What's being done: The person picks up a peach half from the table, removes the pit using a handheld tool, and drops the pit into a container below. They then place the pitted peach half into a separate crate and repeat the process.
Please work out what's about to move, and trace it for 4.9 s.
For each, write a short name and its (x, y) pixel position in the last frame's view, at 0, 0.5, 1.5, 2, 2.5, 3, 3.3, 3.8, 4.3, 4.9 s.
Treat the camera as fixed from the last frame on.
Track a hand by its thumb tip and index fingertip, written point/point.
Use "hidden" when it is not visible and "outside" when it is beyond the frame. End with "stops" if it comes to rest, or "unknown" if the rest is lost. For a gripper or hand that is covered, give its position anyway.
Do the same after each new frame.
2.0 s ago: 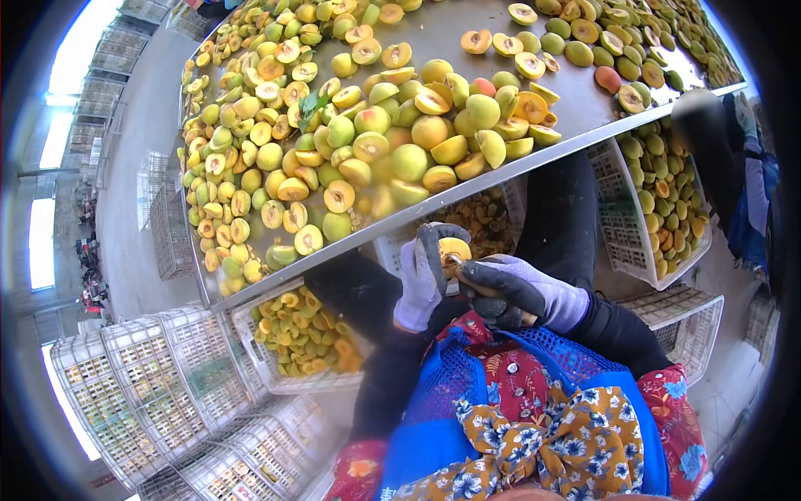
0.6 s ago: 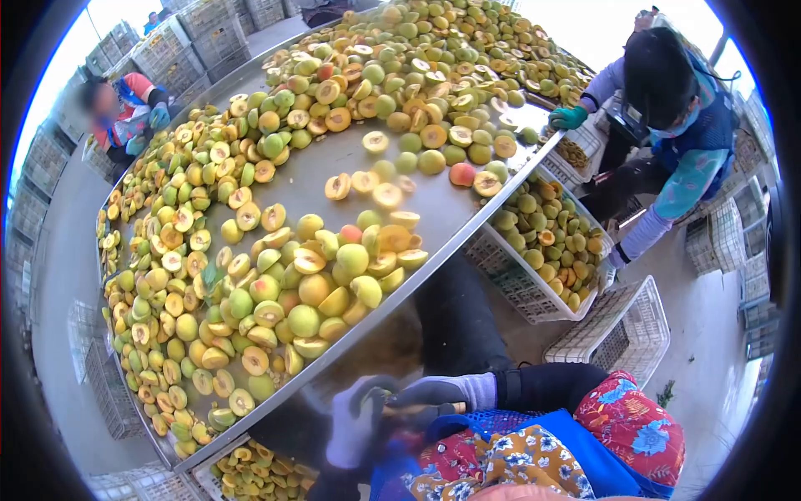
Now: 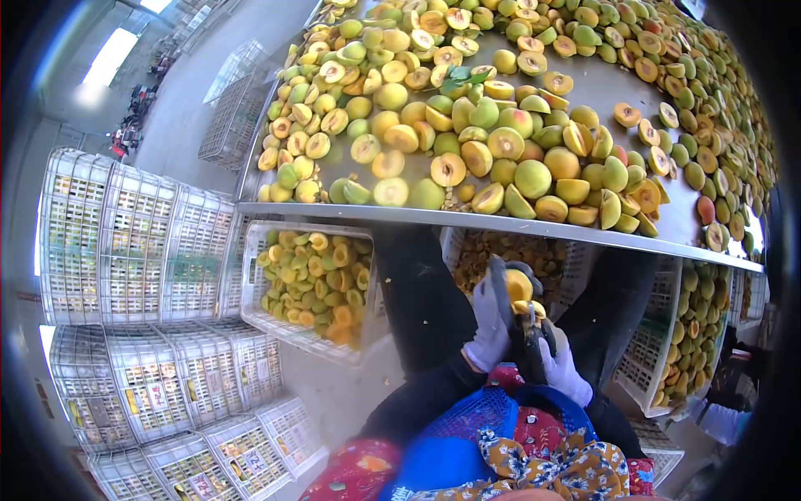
wooden-handled pitting tool: (532, 336) (551, 326) (544, 333) (554, 384) (573, 390) (571, 383) (566, 374) (566, 326) (573, 339) (549, 325)
pale yellow peach half: (390, 192) (390, 192) (530, 313) (540, 330) (554, 342) (560, 336) (559, 322) hidden hidden hidden
bright yellow peach half: hidden hidden hidden hidden hidden hidden hidden hidden (471, 222) (516, 281)
left hand: (505, 263)/(525, 271) (342, 239)/(316, 230) (520, 296)/(533, 289) (536, 324)/(544, 312) (557, 333)/(567, 329) (563, 327)/(570, 322) (556, 305)/(567, 306) (428, 200)/(397, 182) (467, 224)/(472, 192) (488, 268)/(519, 244)
right hand: (531, 335)/(522, 334) (550, 302)/(535, 311) (537, 356)/(552, 344) (542, 389)/(533, 383) (573, 362)/(563, 386) (573, 358)/(556, 378) (573, 351)/(553, 371) (571, 301)/(552, 300) (576, 313)/(558, 324) (545, 341)/(554, 326)

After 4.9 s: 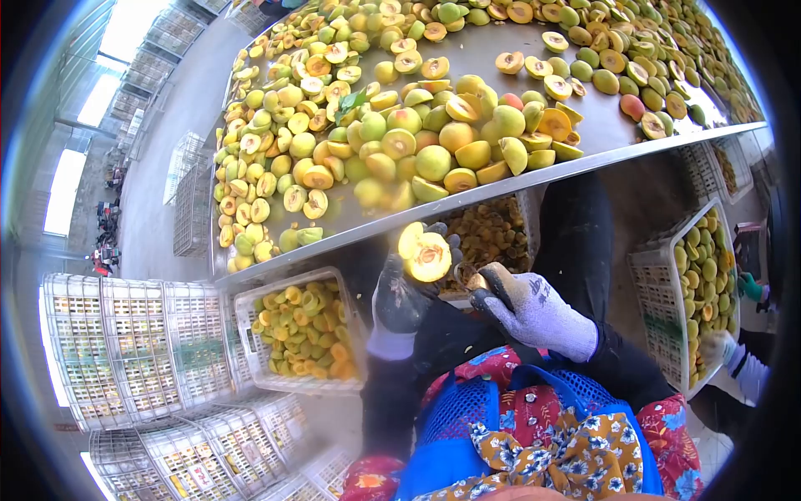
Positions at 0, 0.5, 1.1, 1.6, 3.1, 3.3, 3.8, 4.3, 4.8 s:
wooden-handled pitting tool: (478, 283) (474, 279) (522, 307) (524, 279) (496, 300) (494, 299) (504, 301) (526, 324) (528, 319)
bright yellow peach half: (427, 256) (459, 269) (498, 266) (383, 281) hidden hidden hidden hidden hidden
green-skinned peach half: (368, 192) (368, 192) (368, 192) (368, 192) (485, 296) (487, 293) (500, 282) (514, 281) (511, 286)
left hand: (389, 253)/(421, 223) (434, 257)/(451, 242) (480, 251)/(503, 254) (351, 274)/(356, 262) (473, 274)/(480, 265) (452, 267)/(478, 265) (467, 264)/(482, 264) (486, 260)/(496, 262) (488, 265)/(507, 276)
right hand: (480, 299)/(486, 282) (473, 297)/(488, 285) (513, 274)/(513, 308) (523, 246)/(503, 273) (497, 320)/(512, 304) (494, 318)/(510, 303) (497, 311)/(508, 313) (515, 298)/(513, 329) (518, 290)/(522, 318)

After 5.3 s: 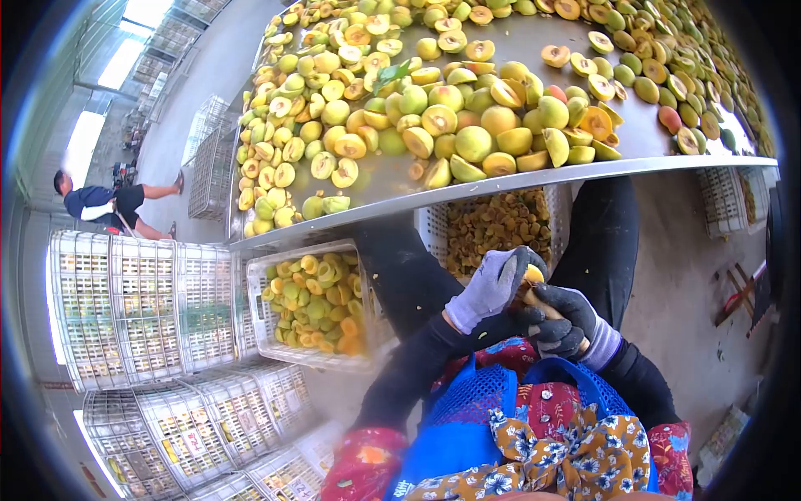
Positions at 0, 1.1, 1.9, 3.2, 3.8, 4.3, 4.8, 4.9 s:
wooden-handled pitting tool: (548, 312) (493, 252) (513, 235) (518, 251) (481, 218) (486, 219) (516, 243) (524, 249)
green-skinned peach half: (532, 274) (482, 216) (370, 240) hidden hidden hidden hidden hidden
yellow peach half: (344, 173) (344, 173) (344, 173) (344, 173) (391, 180) (466, 212) (489, 219) (493, 221)
left hand: (528, 257)/(540, 268) (462, 213)/(472, 210) (350, 230)/(364, 234) (303, 170)/(288, 166) (389, 169)/(389, 160) (435, 182)/(465, 186) (465, 200)/(484, 201) (472, 200)/(489, 201)
right hand: (543, 282)/(536, 310) (469, 263)/(479, 259) (499, 260)/(503, 255) (503, 240)/(503, 254) (481, 230)/(490, 227) (483, 240)/(503, 229) (511, 216)/(503, 252) (512, 225)/(509, 260)

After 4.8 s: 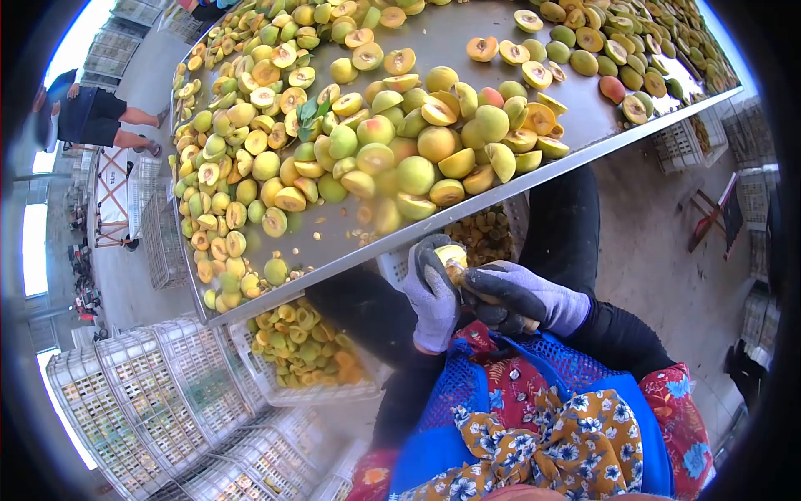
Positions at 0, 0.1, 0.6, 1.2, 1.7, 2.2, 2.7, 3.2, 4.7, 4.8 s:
wooden-handled pitting tool: (483, 294) (491, 294) (512, 293) (510, 286) (480, 265) (470, 272) (502, 289) (507, 293) (479, 271) (476, 271)
yellow-green peach half: (387, 215) (387, 215) (387, 215) (384, 210) (386, 225) (448, 264) (463, 259) (470, 256) hidden hidden
yellow-green peach half: (416, 205) (416, 205) (416, 205) (416, 205) (416, 205) (416, 205) (416, 205) (416, 205) (451, 262) (448, 263)
left hand: (424, 254)/(442, 245) (430, 252)/(447, 244) (449, 252)/(435, 235) (398, 219)/(376, 191) (388, 218)/(380, 208) (423, 248)/(447, 244) (447, 252)/(456, 243) (444, 249)/(462, 241) (424, 251)/(440, 238) (423, 256)/(438, 240)
right hand: (473, 270)/(473, 304) (476, 275)/(479, 306) (504, 268)/(502, 298) (499, 265)/(486, 284) (483, 279)/(484, 274) (472, 293)/(484, 273) (493, 265)/(492, 295) (494, 265)/(491, 296) (482, 290)/(494, 278) (481, 292)/(489, 278)

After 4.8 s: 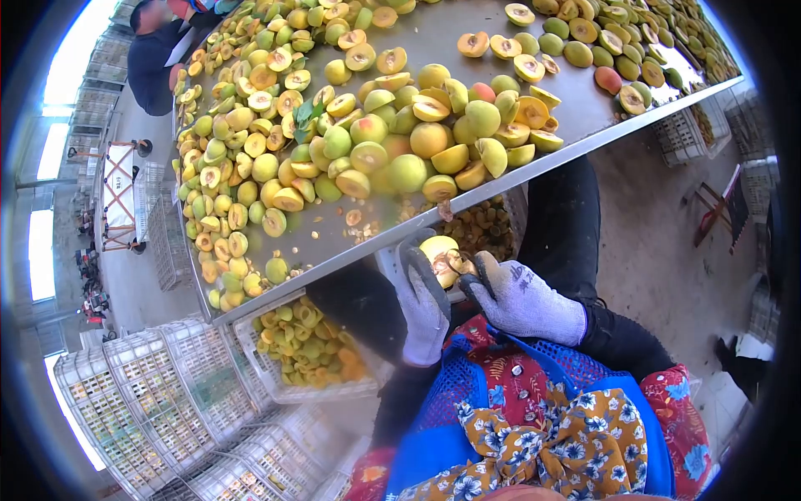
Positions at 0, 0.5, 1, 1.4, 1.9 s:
wooden-handled pitting tool: (466, 267) (488, 295) (506, 308) stops
yellow-green peach half: (439, 259) (452, 259) (473, 263) (479, 270) (484, 266)
left hand: (410, 252)/(428, 237) (445, 264)/(439, 244) (464, 263)/(465, 249) (466, 269)/(474, 254) (460, 257)/(482, 249)
right hand: (470, 287)/(479, 274) (475, 277)/(477, 305) (488, 275)/(488, 301) (495, 278)/(501, 305) (495, 276)/(493, 307)

